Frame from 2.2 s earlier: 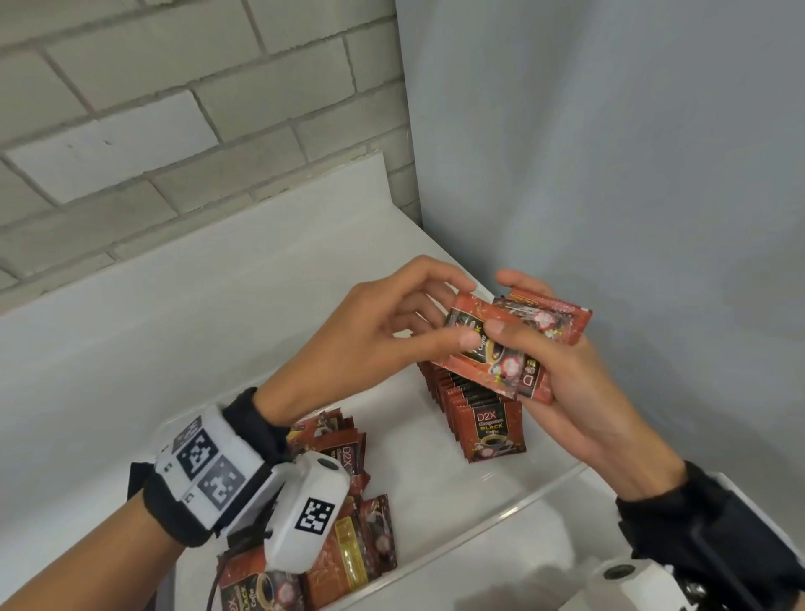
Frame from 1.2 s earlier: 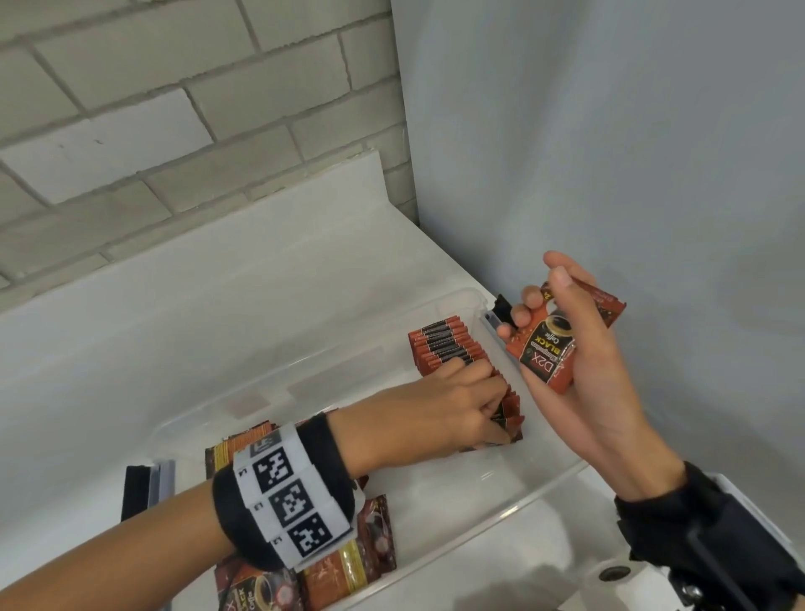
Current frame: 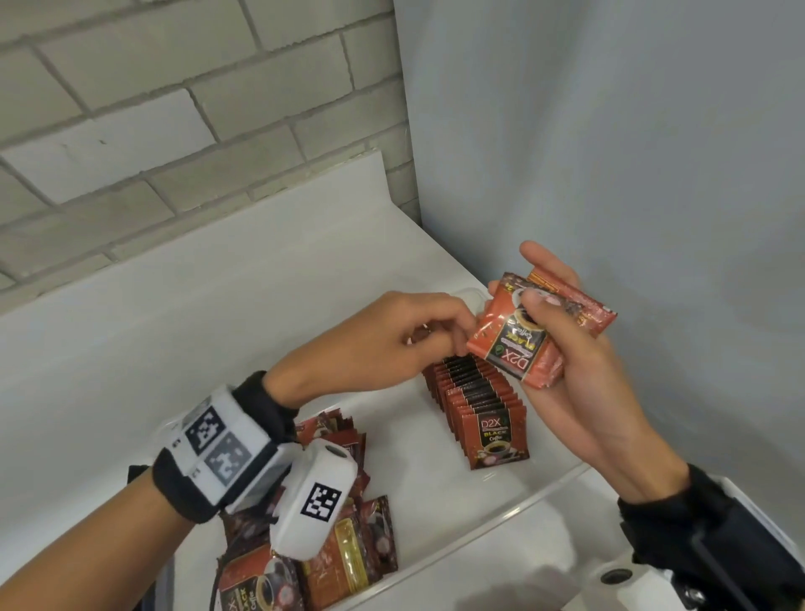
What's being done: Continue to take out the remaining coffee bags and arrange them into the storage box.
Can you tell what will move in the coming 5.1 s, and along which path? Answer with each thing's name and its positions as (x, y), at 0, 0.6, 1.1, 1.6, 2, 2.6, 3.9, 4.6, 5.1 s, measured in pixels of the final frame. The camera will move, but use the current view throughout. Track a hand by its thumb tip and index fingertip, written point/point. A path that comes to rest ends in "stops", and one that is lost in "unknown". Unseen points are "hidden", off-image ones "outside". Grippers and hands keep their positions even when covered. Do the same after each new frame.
red D2X coffee sachet: (517, 334) (464, 321) (470, 341) (489, 423) (514, 429) (519, 429) (501, 442) stops
red D2X coffee sachet: hidden hidden hidden (561, 340) (563, 340) (561, 341) (474, 325) (470, 333) (476, 387)
small stack of red coffee sachets: (572, 310) (543, 332) (543, 333) (589, 317) (589, 318) (585, 325) (513, 356) (530, 344) (558, 331)
left hand: (453, 338)/(476, 345) (449, 282)/(454, 265) (452, 342)/(477, 300) (482, 429)/(519, 417) (495, 444)/(515, 445) (505, 462)/(522, 450) (465, 322)/(462, 313) (438, 274)/(459, 268) (459, 395)/(487, 373)
right hand: (527, 296)/(518, 245) (483, 336)/(487, 280) (477, 349)/(481, 283) (541, 295)/(544, 263) (541, 293)/(543, 263) (558, 289)/(538, 265) (574, 273)/(458, 301) (486, 321)/(474, 314) (557, 274)/(540, 278)

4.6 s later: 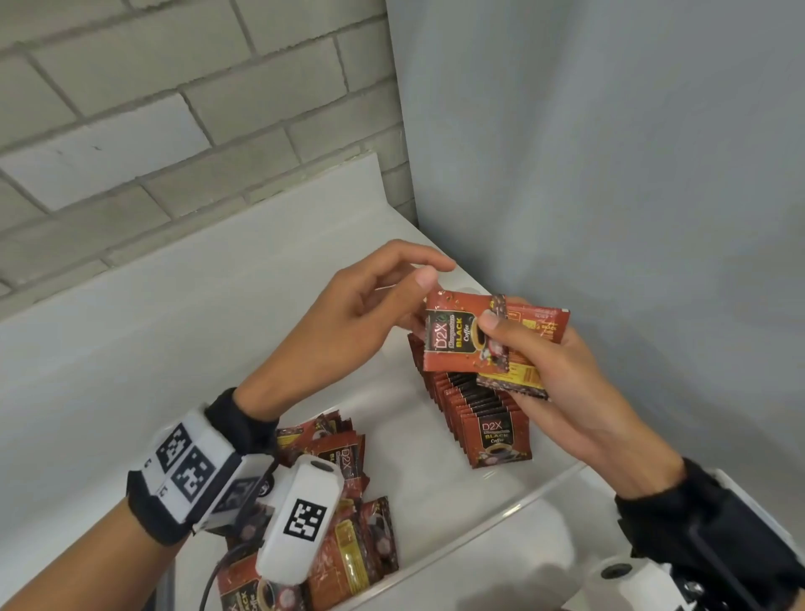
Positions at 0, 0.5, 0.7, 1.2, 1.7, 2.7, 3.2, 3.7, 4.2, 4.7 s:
red D2X coffee sachet: (465, 333) (472, 386) (490, 453) (506, 442) (507, 454) (500, 456) (500, 456) hidden hidden hidden
small stack of red coffee sachets: (526, 343) (554, 329) (554, 329) (552, 329) (536, 322) hidden hidden hidden hidden hidden
red D2X coffee sachet: hidden hidden hidden hidden (531, 325) (453, 354) (479, 399) (481, 446) (498, 432) (490, 434)
left hand: (433, 275)/(454, 268) (456, 394)/(484, 372) (496, 457)/(526, 443) (485, 440)/(514, 434) (515, 453)/(533, 434) (437, 314)/(469, 305) (473, 386)/(481, 363) (500, 408)/(521, 415) (404, 380)/(463, 367) (434, 462)/(488, 425)
right hand: (482, 321)/(470, 313) (551, 272)/(535, 276) (561, 269)/(534, 271) (564, 267)/(524, 269) (533, 299)/(511, 288) (518, 308)/(483, 288) (515, 348)/(517, 342) (461, 453)/(502, 491) (449, 460)/(495, 491) (462, 445)/(511, 485)

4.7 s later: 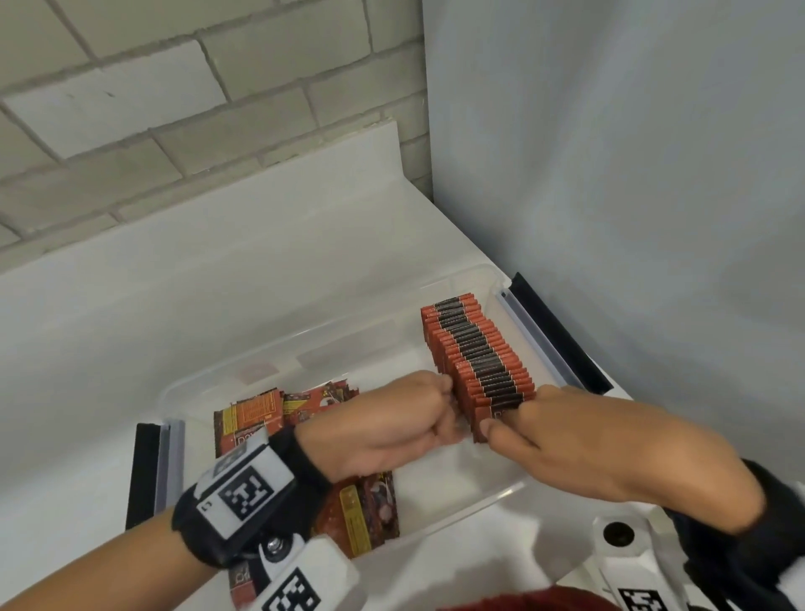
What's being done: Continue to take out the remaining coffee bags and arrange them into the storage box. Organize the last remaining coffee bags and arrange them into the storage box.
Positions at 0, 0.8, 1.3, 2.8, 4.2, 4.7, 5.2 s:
handful of red coffee sachets: hidden hidden hidden (306, 444) (417, 265) (439, 188) (411, 209)
left hand: (442, 436)/(498, 403) (440, 393)/(478, 343) (431, 440)/(451, 394) (258, 543)/(287, 449) (362, 201)/(400, 226) (422, 373)/(425, 350) (381, 446)/(421, 469)
right hand: (473, 420)/(519, 462) (481, 423)/(520, 453) (499, 431)/(533, 459) (325, 517)/(347, 463) (407, 260)/(412, 222) (434, 183)/(444, 159) (407, 203)/(416, 174)

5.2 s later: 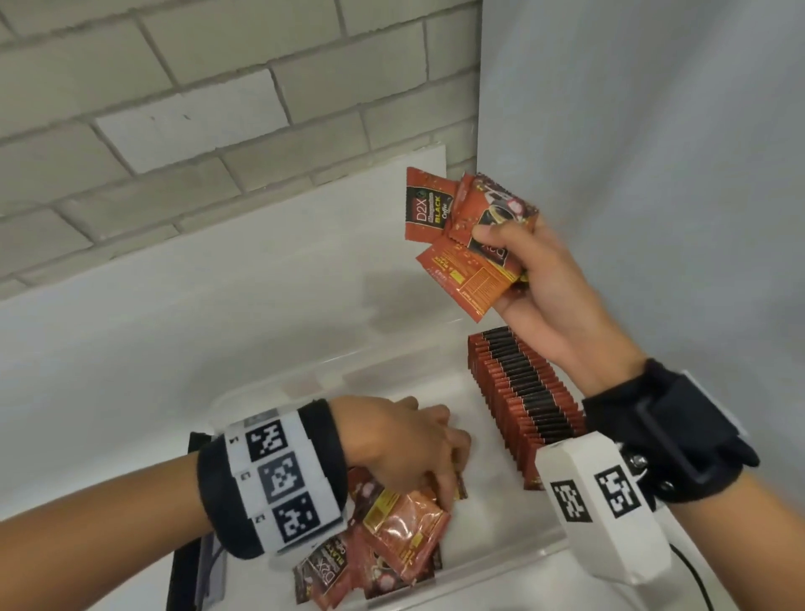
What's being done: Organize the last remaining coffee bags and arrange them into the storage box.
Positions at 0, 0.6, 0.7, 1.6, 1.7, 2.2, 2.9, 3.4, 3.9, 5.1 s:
handful of red coffee sachets: (472, 239) (465, 246) (464, 247) (444, 255) (426, 273) (411, 277) (415, 260) (411, 250) (420, 248) (459, 246)
left hand: (423, 476)/(463, 503) (393, 481)/(447, 496) (380, 483)/(460, 492) (447, 260)/(452, 222) (383, 228)/(439, 215) (346, 213)/(430, 209) (402, 254)/(390, 209) (382, 230)/(368, 205) (380, 237)/(359, 199) (405, 230)/(423, 217)
right hand: (469, 233)/(479, 205) (464, 237)/(469, 210) (463, 238)/(469, 209) (446, 275)/(453, 200) (440, 298)/(428, 223) (426, 296)/(424, 233) (433, 272)/(449, 220) (435, 266)/(432, 244) (458, 247)/(453, 226) (459, 244)/(445, 224)

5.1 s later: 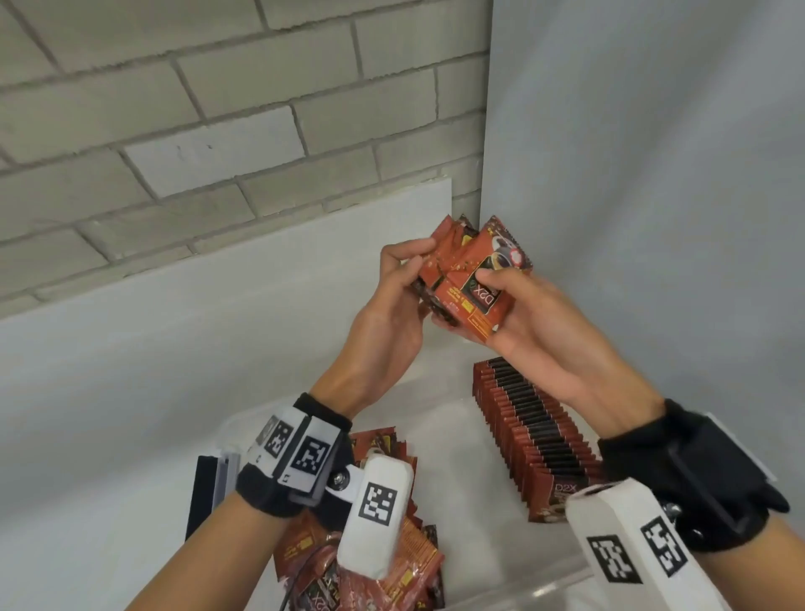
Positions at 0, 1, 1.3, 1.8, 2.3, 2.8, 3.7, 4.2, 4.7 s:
handful of red coffee sachets: (469, 277) (572, 364) (546, 378) (554, 382) (556, 404) (577, 411) (618, 406) (616, 386) (650, 368)
red D2X coffee sachet: hidden hidden hidden hidden hidden (590, 423) (588, 403) (569, 379) (569, 473)
left hand: (419, 261)/(436, 249) (561, 427)/(605, 297) (564, 427)/(561, 294) (579, 446)/(581, 358) (595, 465)/(591, 369) (594, 487)/(588, 315) (539, 363)/(548, 360) (536, 373)/(538, 326) (531, 443)/(556, 427)
right hand: (469, 275)/(455, 255) (520, 404)/(533, 335) (588, 351)/(570, 365) (518, 425)/(500, 360) (503, 416)/(491, 409) (545, 447)/(524, 403) (591, 370)/(545, 361) (579, 378)/(550, 349) (622, 344)/(616, 320)

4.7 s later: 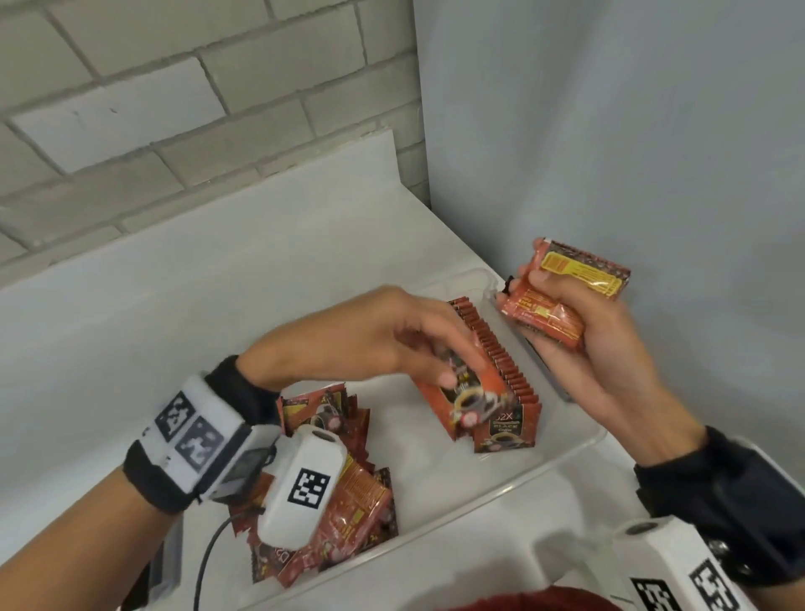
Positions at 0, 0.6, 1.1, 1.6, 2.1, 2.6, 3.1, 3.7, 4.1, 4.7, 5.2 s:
handful of red coffee sachets: (562, 292) (563, 292) (554, 294) (536, 293) (557, 303) (557, 302) (574, 292) (557, 294) (539, 295) (552, 303) (526, 318)
red D2X coffee sachet: (463, 392) (511, 432) (518, 440) (520, 441) (520, 441) (520, 441) (520, 441) hidden hidden hidden hidden
red D2X coffee sachet: hidden hidden hidden (522, 289) (497, 294) (488, 307) (509, 420) (518, 439) stops
red D2X coffee sachet: hidden hidden hidden hidden hidden hidden hidden hidden (526, 297) (508, 296) (521, 272)
left hand: (456, 376)/(480, 359) (512, 425)/(539, 426) (522, 410)/(527, 402) (498, 311)/(495, 270) (465, 298)/(484, 261) (466, 306)/(487, 282) (499, 429)/(527, 407) (504, 449)/(538, 440) (519, 459)/(546, 448) (490, 321)/(481, 303) (462, 282)/(473, 266)
right hand: (535, 272)/(531, 250) (541, 269)/(532, 251) (531, 274)/(514, 253) (514, 276)/(482, 255) (519, 280)/(490, 258) (499, 304)/(486, 250) (572, 251)/(534, 227) (561, 252)/(523, 237) (528, 281)/(506, 252) (519, 281)/(502, 249) (585, 239)/(482, 259)

